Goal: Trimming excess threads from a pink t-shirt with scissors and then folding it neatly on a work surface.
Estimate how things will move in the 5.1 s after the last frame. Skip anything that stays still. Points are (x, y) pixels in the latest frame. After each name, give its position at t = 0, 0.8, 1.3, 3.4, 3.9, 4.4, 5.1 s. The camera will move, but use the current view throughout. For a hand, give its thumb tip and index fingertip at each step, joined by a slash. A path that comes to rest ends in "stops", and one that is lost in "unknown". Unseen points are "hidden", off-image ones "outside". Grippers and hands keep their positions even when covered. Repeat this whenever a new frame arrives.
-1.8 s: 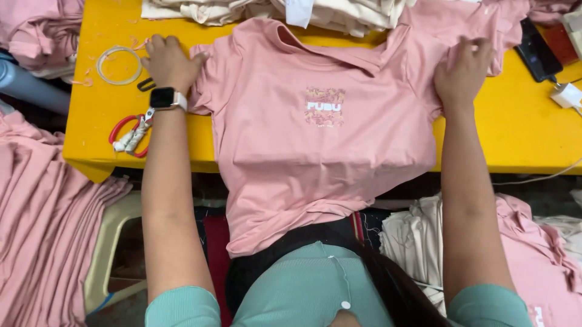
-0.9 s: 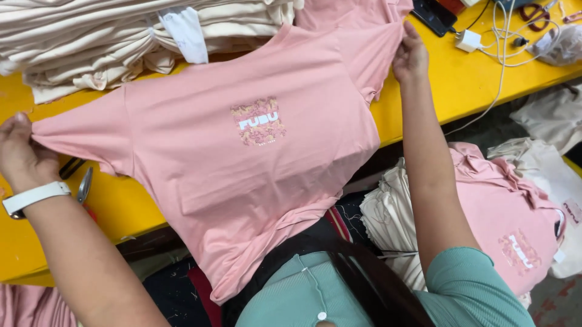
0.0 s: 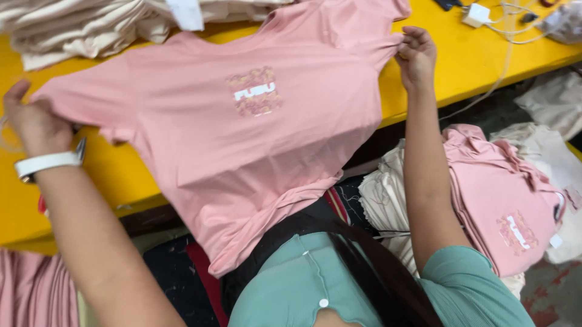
pink FUBU t-shirt: (255, 127) (263, 130) (239, 90) (276, 206) (252, 100) (253, 104) (270, 99)
left hand: (48, 104)/(24, 81) (110, 136)/(83, 137) outside outside (83, 56)/(78, 57) (79, 59)/(67, 54) (160, 195)/(146, 201)
right hand: (398, 49)/(405, 31) (388, 60)/(398, 54) outside (560, 118)/(553, 101) (370, 14)/outside (366, 6)/outside (383, 115)/(392, 114)

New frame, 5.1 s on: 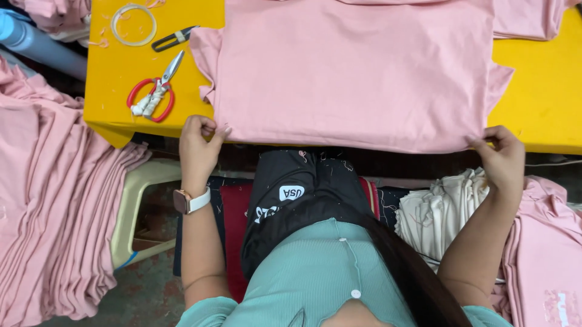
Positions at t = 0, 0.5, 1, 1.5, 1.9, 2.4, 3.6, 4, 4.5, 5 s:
pink FUBU t-shirt: (355, 77) (382, 33) (330, 148) (340, 61) (344, 73) (343, 73) (221, 156) outside (120, 124) (120, 124)
left hand: (227, 128)/(214, 129) (162, 36)/(126, 25) (54, 39)/(51, 27) outside (217, 100)/(223, 89) (191, 83)/(195, 84) outside outside outside (267, 174)/(273, 167)

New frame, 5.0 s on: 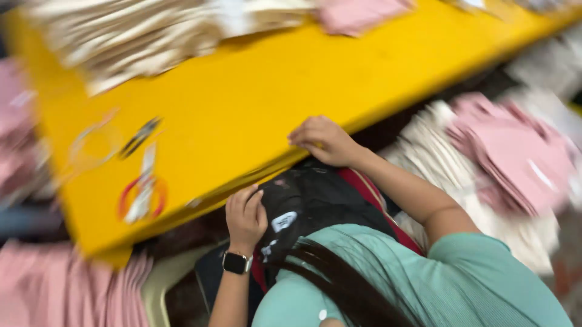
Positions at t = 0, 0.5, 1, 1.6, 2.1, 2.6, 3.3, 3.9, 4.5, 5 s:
pink FUBU t-shirt: (514, 154) (578, 201) (566, 204) outside outside (317, 102) (313, 109) (311, 107) (311, 114) (310, 101)
left hand: (255, 202)/(260, 193) (440, 166)/(449, 167) (486, 158)/(488, 162) outside outside (212, 146)/(210, 142) (249, 76)/(250, 69) (231, 66)/(231, 65) (276, 65)/(267, 59) (253, 103)/(245, 95)
right hand: (299, 144)/(291, 146) (500, 185)/(511, 177) (493, 178)/(513, 169) outside (558, 24)/(543, 14) (401, 114)/(397, 107) (278, 79)/(287, 36) (282, 80)/(290, 40) (348, 62)/(348, 56) (393, 90)/(398, 83)

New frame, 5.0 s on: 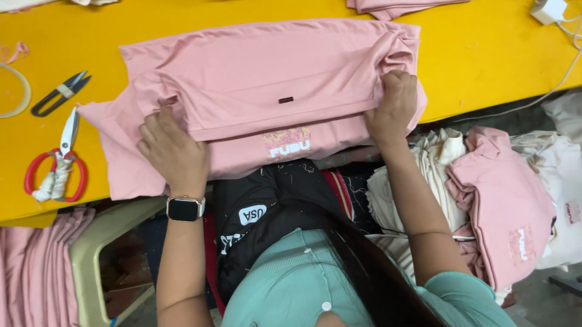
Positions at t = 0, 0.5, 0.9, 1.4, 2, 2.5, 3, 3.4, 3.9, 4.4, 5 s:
pink FUBU t-shirt: (268, 100) (266, 104) (268, 101) (265, 105) (272, 102) (271, 98) (279, 102) (263, 105) (263, 107) (274, 77) (255, 96)
black thread snips: (61, 94) (61, 94) (61, 94) (61, 94) (61, 94) (72, 82) (254, 93) (318, 111) (340, 122) (334, 124) (331, 128)
left hand: (181, 119)/(168, 108) (184, 115)/(165, 114) (184, 110)/(186, 99) (170, 109)/(168, 105) (193, 115)/(195, 108) (85, 83)/(62, 80) (271, 99)/(259, 87) (324, 120)/(320, 103) (322, 115)/(331, 110) (313, 126)/(326, 117) (313, 129)/(318, 118)
right hand: (376, 89)/(383, 81) (373, 94)/(387, 88) (373, 87)/(365, 75) (374, 101)/(379, 86) (342, 111)/(342, 96) (336, 114)/(342, 97) (341, 102)/(343, 97) (337, 115)/(338, 110) (337, 129)/(333, 113) (345, 127)/(335, 115) (331, 129)/(330, 119)

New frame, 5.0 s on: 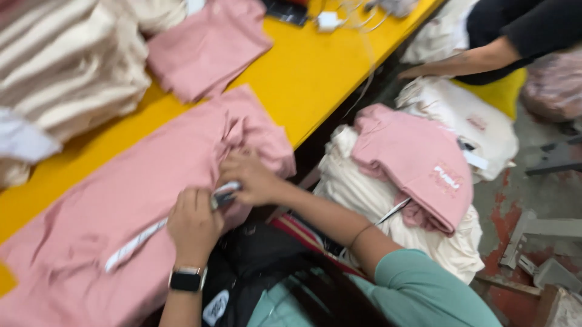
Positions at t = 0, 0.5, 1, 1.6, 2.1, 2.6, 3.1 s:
pink FUBU t-shirt: (145, 213) (163, 212) (160, 213) (159, 215) (161, 217) (159, 218) (157, 220)
black thread snips: (220, 198) (195, 203) (180, 204) (203, 203) (213, 203) (215, 203) (195, 213)
left hand: (211, 206)/(208, 196) (206, 205)/(200, 195) (199, 200)/(179, 192) (213, 201)/(202, 194) (215, 202)/(215, 196) (209, 206)/(213, 196) (206, 214)/(196, 205)

